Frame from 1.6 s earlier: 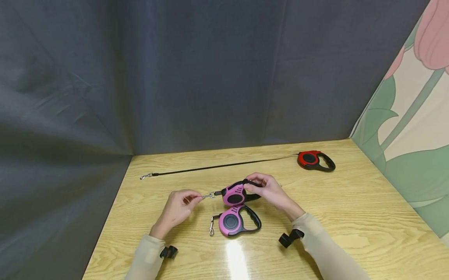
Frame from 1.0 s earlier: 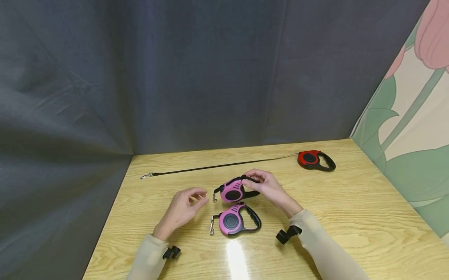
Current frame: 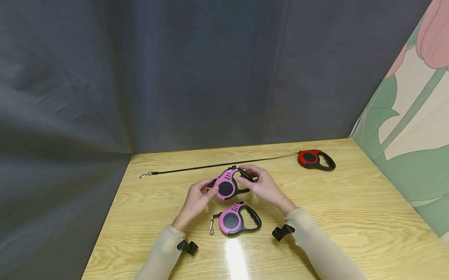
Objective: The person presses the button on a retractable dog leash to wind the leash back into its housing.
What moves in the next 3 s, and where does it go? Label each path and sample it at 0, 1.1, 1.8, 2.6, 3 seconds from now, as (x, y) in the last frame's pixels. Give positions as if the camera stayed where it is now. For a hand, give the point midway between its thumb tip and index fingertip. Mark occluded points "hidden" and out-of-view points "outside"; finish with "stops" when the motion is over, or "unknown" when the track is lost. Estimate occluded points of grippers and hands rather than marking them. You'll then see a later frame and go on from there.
left hand: (222, 185) (226, 189) (225, 189) (201, 180) (190, 179)
right hand: (243, 174) (247, 184) (247, 186) (272, 170) (290, 161)

